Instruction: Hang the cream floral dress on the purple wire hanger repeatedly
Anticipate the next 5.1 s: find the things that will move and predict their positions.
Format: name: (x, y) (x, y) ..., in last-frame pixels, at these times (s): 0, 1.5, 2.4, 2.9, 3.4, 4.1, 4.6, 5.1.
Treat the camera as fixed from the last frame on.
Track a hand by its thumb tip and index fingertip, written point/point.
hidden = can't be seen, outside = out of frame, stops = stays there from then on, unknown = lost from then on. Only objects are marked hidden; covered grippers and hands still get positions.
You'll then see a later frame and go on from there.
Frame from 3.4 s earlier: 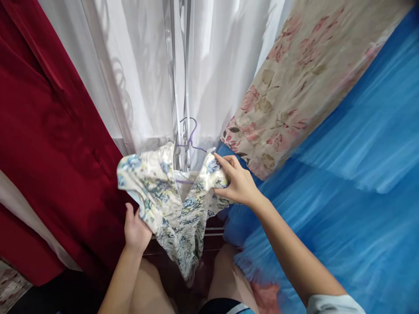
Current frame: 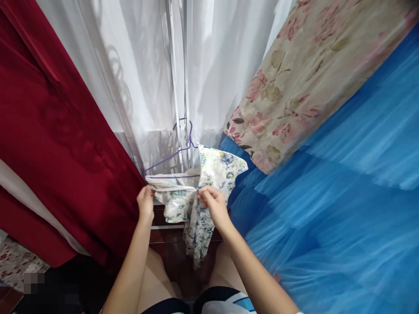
cream dress with blue flowers: (202, 196) (174, 213) (179, 206) (202, 209) (194, 204) hidden hidden (171, 207)
purple wire hanger: (190, 155) (190, 155) (193, 159) (188, 157) (189, 156) hidden hidden (170, 153)
left hand: (151, 184)/(154, 190) (148, 179)/(147, 178) (167, 162)/(169, 161) (157, 158)/(159, 156) (143, 171)/(144, 172) unknown
right hand: (202, 192)/(202, 199) (207, 183)/(197, 169) (215, 188)/(218, 168) (234, 181)/(228, 185) (245, 176)/(229, 174) outside/(182, 281) (217, 261)/(194, 250) (184, 215)/(184, 217)

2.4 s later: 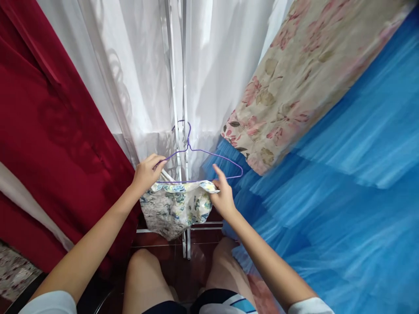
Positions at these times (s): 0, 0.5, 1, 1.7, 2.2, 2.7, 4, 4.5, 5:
cream dress with blue flowers: (177, 206) (199, 209) (191, 205) hidden hidden (169, 207) (177, 197) (175, 205) (178, 207)
purple wire hanger: (191, 160) (186, 158) (187, 158) hidden hidden (168, 154) stops
left hand: (166, 163)/(168, 162) (156, 160)/(158, 158) (142, 172)/(142, 172) unknown
right hand: (212, 189)/(215, 169) (230, 182)/(224, 186) (240, 177)/(226, 175) outside/(178, 275) (213, 259)/(190, 249) (181, 215)/(182, 218) (178, 164)/(175, 168) (175, 166)/(176, 172) (174, 163)/(175, 172)

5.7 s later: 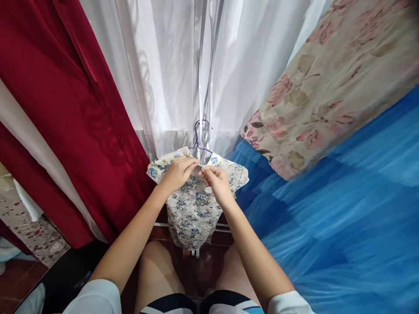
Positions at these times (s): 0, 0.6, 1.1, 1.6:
cream dress with blue flowers: (195, 201) (202, 193) (221, 246) (244, 234)
left hand: (197, 166)/(201, 168) (153, 176)/(154, 182) (229, 209)/(232, 216) unknown
right hand: (202, 168)/(199, 176) (202, 192)/(201, 201) (219, 239)/(218, 225) (246, 195)/(252, 200)

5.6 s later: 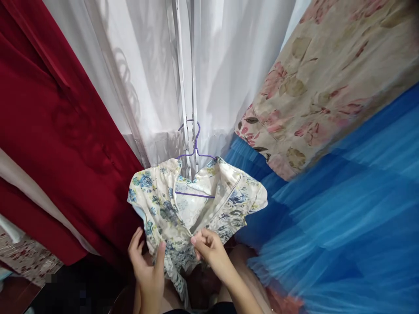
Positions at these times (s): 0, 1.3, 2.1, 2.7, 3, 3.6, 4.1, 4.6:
cream dress with blue flowers: (190, 218) (195, 212) (222, 217) (220, 265) (202, 251) (188, 218) (204, 221) (205, 218)
purple wire hanger: (195, 167) (195, 167) (195, 167) (195, 167) (195, 167) (197, 169) (209, 162) (204, 158)
right hand: (189, 235)/(194, 244) (200, 181)/(205, 189) (245, 220)/(245, 225) (221, 240)/(216, 244) (228, 213)/(227, 213) (217, 195)/(210, 189) (241, 189)/(234, 182) (239, 177)/(239, 169)

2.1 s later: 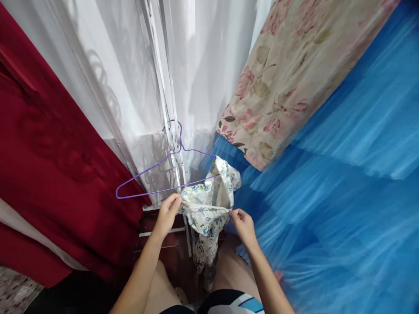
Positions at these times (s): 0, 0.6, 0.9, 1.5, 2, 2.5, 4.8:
cream dress with blue flowers: (208, 211) (207, 254) (191, 245) (176, 216) (192, 217) (192, 213) hidden
purple wire hanger: (178, 167) (178, 167) (178, 167) (177, 167) (187, 160) (184, 157) hidden
left hand: (181, 200)/(184, 201) (198, 251)/(199, 248) (151, 231)/(147, 235) (151, 179)/(154, 178) (148, 179)/(152, 173) (144, 178)/(151, 174) unknown
right hand: (229, 211)/(230, 216) (206, 231)/(203, 236) (212, 206)/(211, 206) (202, 191)/(196, 187) (223, 183)/(216, 177) (220, 173)/(220, 165) unknown

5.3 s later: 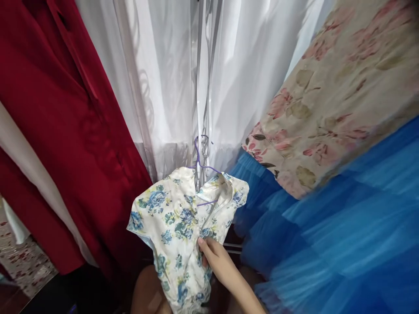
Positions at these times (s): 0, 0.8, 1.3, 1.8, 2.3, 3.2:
cream dress with blue flowers: (185, 231) (198, 222) (195, 214) (203, 227) (195, 212) (235, 280)
right hand: (199, 239)/(203, 254) (206, 250)/(206, 264) (205, 218)/(203, 229) (203, 191)/(199, 202) (195, 213)/(198, 224) (232, 251)/(238, 265)

